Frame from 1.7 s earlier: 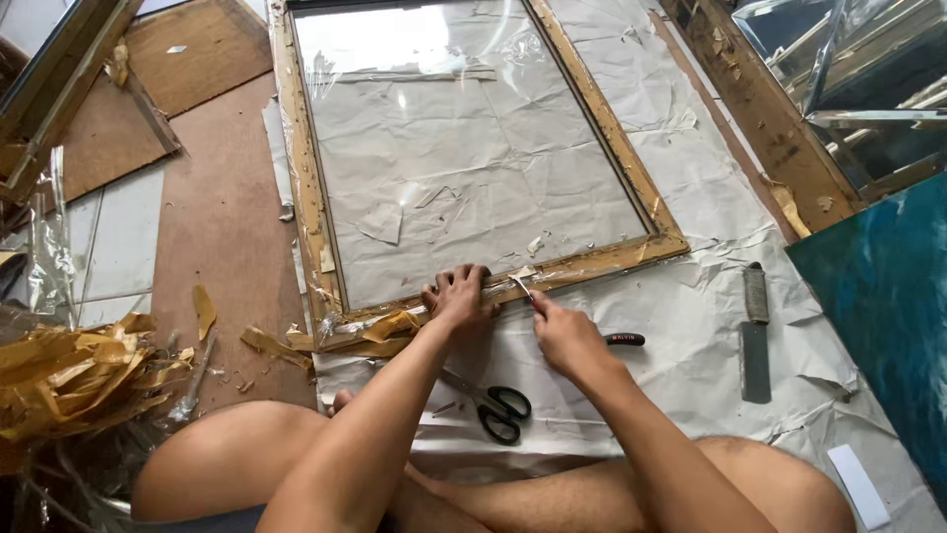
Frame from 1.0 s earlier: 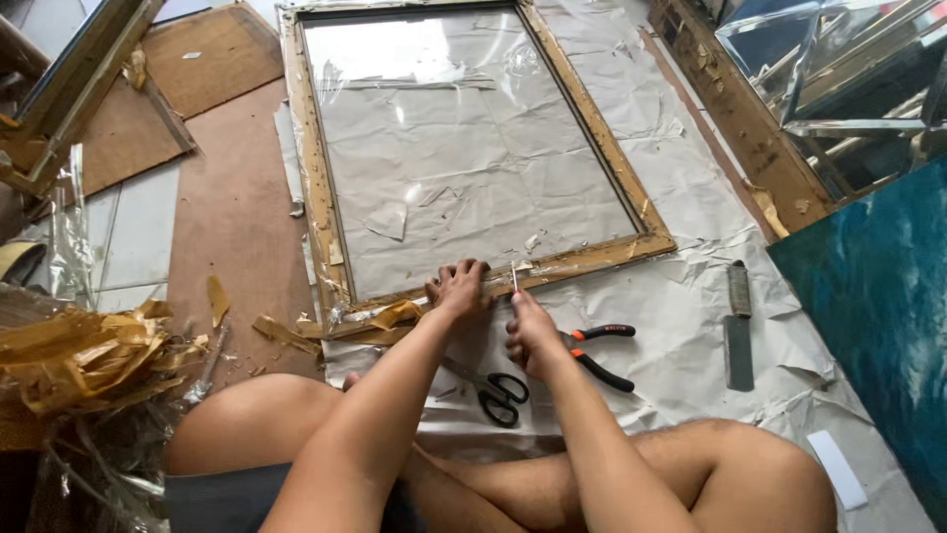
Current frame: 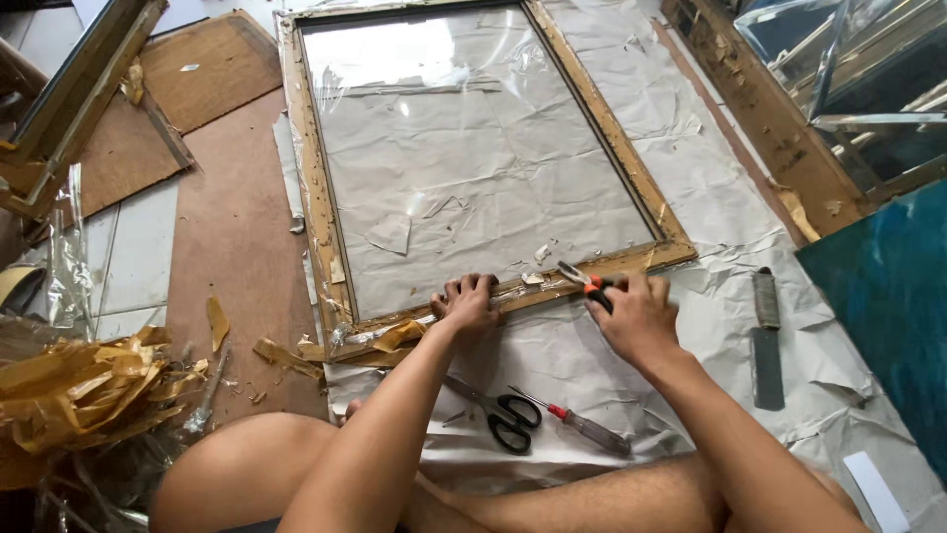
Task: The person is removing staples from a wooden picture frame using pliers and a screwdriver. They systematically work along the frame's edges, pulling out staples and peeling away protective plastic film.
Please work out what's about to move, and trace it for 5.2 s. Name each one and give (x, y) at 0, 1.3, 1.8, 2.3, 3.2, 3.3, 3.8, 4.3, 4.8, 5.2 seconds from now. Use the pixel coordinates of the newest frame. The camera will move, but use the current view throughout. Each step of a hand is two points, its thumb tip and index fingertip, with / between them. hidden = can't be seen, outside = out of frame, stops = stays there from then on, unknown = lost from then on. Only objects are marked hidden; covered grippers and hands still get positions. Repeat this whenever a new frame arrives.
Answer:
wooden picture frame with glass: (468, 160) (468, 160) (468, 160) (468, 160) (468, 160) (476, 151) (485, 155) (481, 158) (493, 164) (493, 164)
screwdriver with red and clear handle: (574, 420) (574, 420) (574, 420) (574, 420) (574, 420) (574, 420) (574, 420) (574, 420) (574, 420) (525, 403)
black and orange pliers: (595, 287) (555, 291) (547, 328) (567, 358) (594, 408) stops
strip of brown tape: (397, 336) (397, 336) (397, 336) (397, 336) (426, 434) (453, 413) stops
left hand: (502, 305)/(493, 284) (501, 309)/(491, 282) (497, 310)/(491, 282) (519, 366)/(510, 366) (439, 396)/(425, 373) (443, 334)/(430, 316) (425, 340)/(425, 307) (426, 337)/(423, 306) (430, 337)/(426, 307) (438, 336)/(441, 303)
right hand: (591, 309)/(606, 307) (561, 308)/(569, 307) (533, 322)/(535, 344) (572, 375)/(584, 383) (581, 326)/(578, 335) (585, 301)/(593, 283) (578, 301)/(582, 280) (551, 426)/(561, 420) (571, 402)/(574, 378) (532, 418)/(534, 401)

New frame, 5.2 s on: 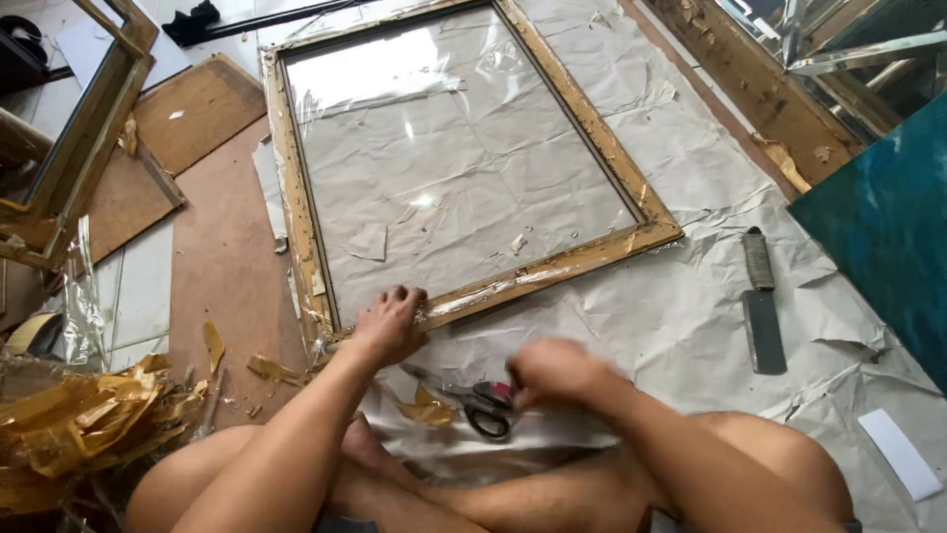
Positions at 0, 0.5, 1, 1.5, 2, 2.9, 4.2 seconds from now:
screwdriver with red and clear handle: (509, 391) (567, 286) (559, 279) (558, 275) (557, 278) (557, 288) (526, 273)
left hand: (420, 335)/(421, 302) (490, 297)/(468, 284) (498, 306)/(468, 286) (500, 306)/(466, 285) (501, 309)/(470, 287) (497, 309)/(468, 286) (494, 314)/(470, 287)
right hand: (517, 405)/(520, 389) (571, 293)/(559, 284) (566, 286)/(555, 283) (569, 286)/(556, 279) (572, 295)/(547, 285) (565, 300)/(550, 299) (549, 301)/(537, 292)

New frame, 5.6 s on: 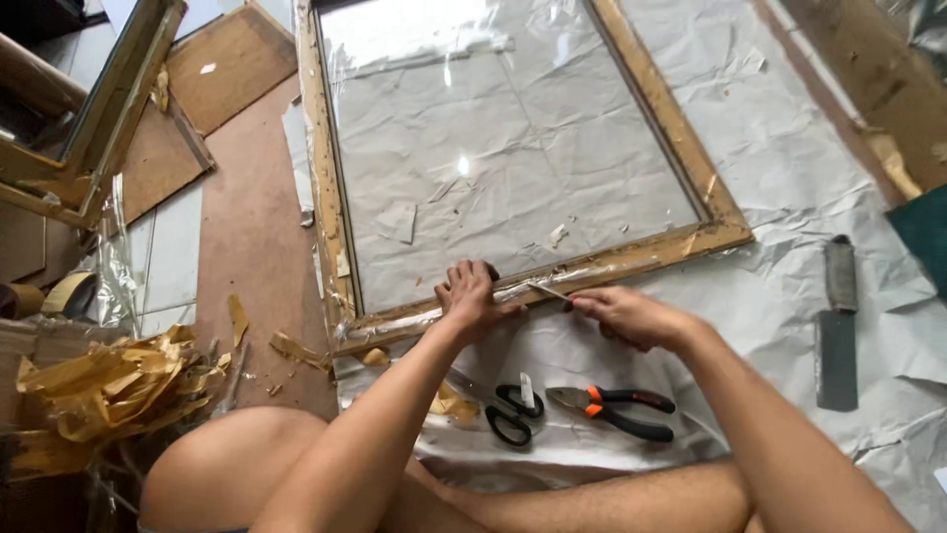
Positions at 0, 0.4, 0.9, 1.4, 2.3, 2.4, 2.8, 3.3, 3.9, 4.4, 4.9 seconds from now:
wooden picture frame with glass: (496, 136) (496, 136) (496, 136) (496, 136) (496, 136) (496, 136) (496, 136) (496, 136) (503, 122) (495, 122) (491, 116)
screwdriver with red and clear handle: (579, 303) (589, 335) (705, 364) (705, 364) (705, 364) (705, 364) (705, 364) (705, 364) (705, 364) (646, 328) (626, 303)
black and orange pliers: (607, 406) (607, 406) (604, 399) (598, 297) (579, 299) (565, 301) (563, 315) (577, 419) stops
left hand: (522, 314)/(491, 278) (525, 312)/(492, 277) (526, 311)/(494, 279) (529, 312)/(495, 280) (527, 312)/(494, 279) (527, 311)/(495, 278) (528, 309)/(495, 276) (523, 380)/(542, 328) (424, 336)/(417, 292) (493, 339)/(488, 303) (496, 322)/(484, 278)
right hand: (579, 297)/(570, 306) (571, 308)/(561, 318) (593, 403)/(600, 401) (596, 315)/(605, 304) (573, 318)/(587, 316) (568, 324)/(584, 313) (553, 299)/(550, 313) (577, 405)/(589, 411) (568, 285)/(560, 280) (616, 340)/(632, 315) (623, 273)/(622, 265)

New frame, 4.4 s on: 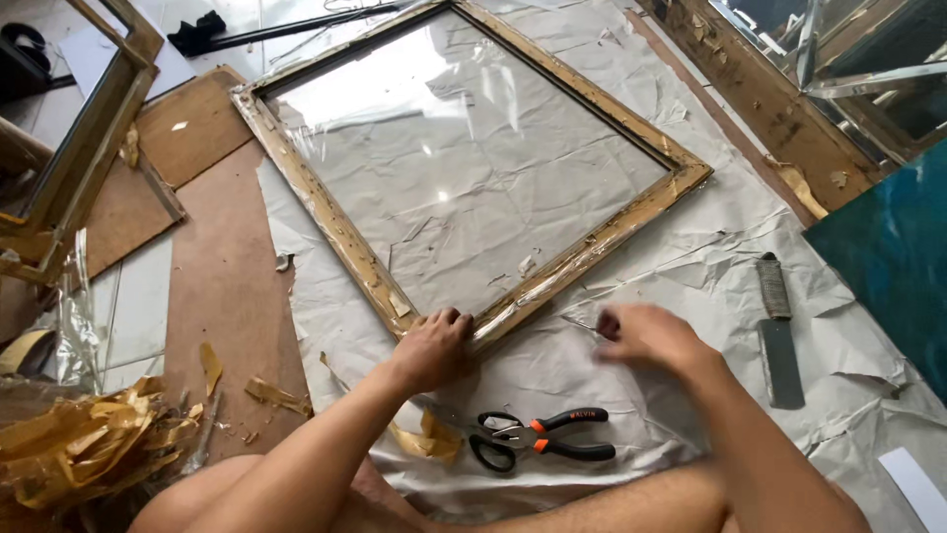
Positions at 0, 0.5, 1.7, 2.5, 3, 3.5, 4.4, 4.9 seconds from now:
screwdriver with red and clear handle: (610, 335) (590, 308) (508, 321) (507, 335) (613, 392) stops
black and orange pliers: (552, 435) (552, 435) (552, 435) (552, 435) (544, 437) (560, 308) (553, 300) (566, 350)
left hand: (472, 367)/(465, 332) (475, 348)/(460, 308) (476, 358)/(466, 310) (469, 377)/(472, 314) (475, 379)/(470, 309) (482, 357)/(490, 302) (488, 351)/(489, 305) (497, 289)/(495, 293)
right hand: (587, 358)/(600, 334) (587, 294)/(586, 287) (542, 330)/(539, 337) (539, 320)/(531, 341) (571, 457)/(572, 442) (563, 333)/(581, 328) (564, 277)/(555, 311) (572, 363)/(589, 368)

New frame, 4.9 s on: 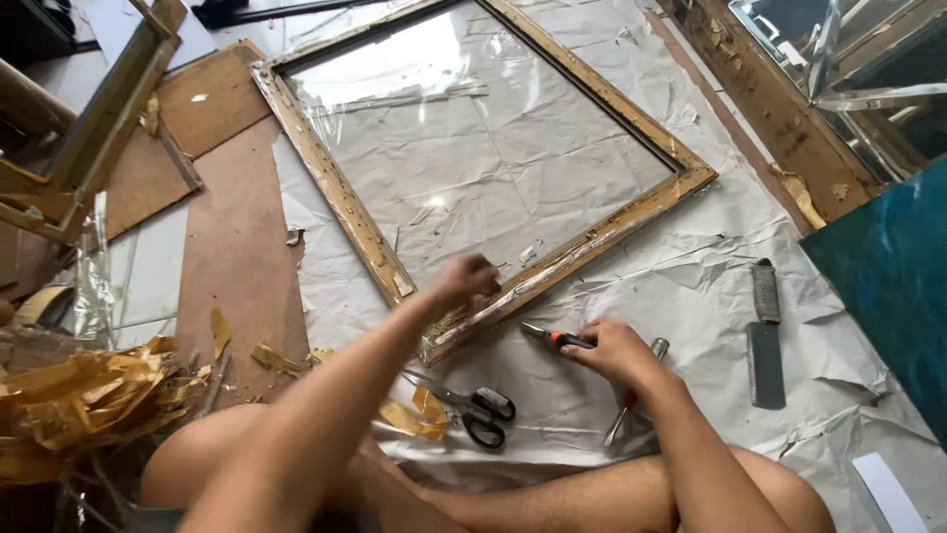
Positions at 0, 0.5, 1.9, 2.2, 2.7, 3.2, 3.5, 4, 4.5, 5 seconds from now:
screwdriver with red and clear handle: (629, 400) (629, 400) (592, 277) (584, 277) (574, 274) (558, 276) (551, 263) (554, 288) (525, 381) (534, 427)
black and orange pliers: (561, 339) (557, 364) (563, 355) stops
left hand: (499, 276)/(497, 280) (447, 337)/(445, 321) (445, 336)/(446, 337) (458, 389)/(432, 386) (464, 339)/(469, 316) (458, 341)/(477, 304) (461, 343)/(478, 302) (466, 344)/(481, 302) (471, 348)/(474, 304) (456, 337)/(421, 287)
right hand: (565, 351)/(581, 358) (539, 344)/(558, 338) (592, 306)/(596, 284) (580, 298)/(578, 295) (573, 293)/(574, 294) (572, 297)/(573, 296) (560, 290)/(586, 303) (569, 290)/(592, 321) (544, 318)/(537, 350) (539, 350)/(540, 346)

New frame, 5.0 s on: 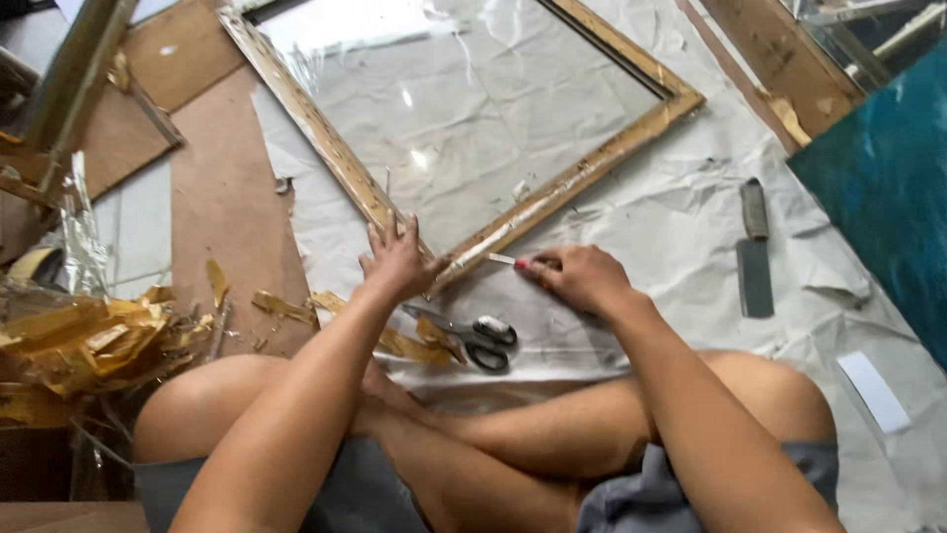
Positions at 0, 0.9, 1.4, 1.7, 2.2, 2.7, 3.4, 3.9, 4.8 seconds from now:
wooden picture frame with glass: (451, 89) (448, 84) (448, 84) (448, 84) (434, 100) (449, 92) stops
screwdriver with red and clear handle: (530, 265) (520, 266) (502, 272) (500, 267) (498, 291) (549, 232) (505, 263) (503, 267) (488, 287)
left hand: (450, 264)/(413, 220) (464, 278)/(471, 237) (453, 258)/(467, 238) (458, 265)/(464, 234) (453, 273)/(439, 230) (446, 272)/(438, 229) (450, 276)/(400, 209) (443, 275)/(401, 209) (444, 261)/(396, 209)
right hand: (532, 263)/(534, 264) (519, 266)/(537, 275) (496, 266)/(507, 291) (497, 258)/(487, 267) (495, 298)/(492, 284) (549, 239)/(545, 229) (507, 256)/(498, 254) (509, 269)/(500, 265) (485, 277)/(467, 291)

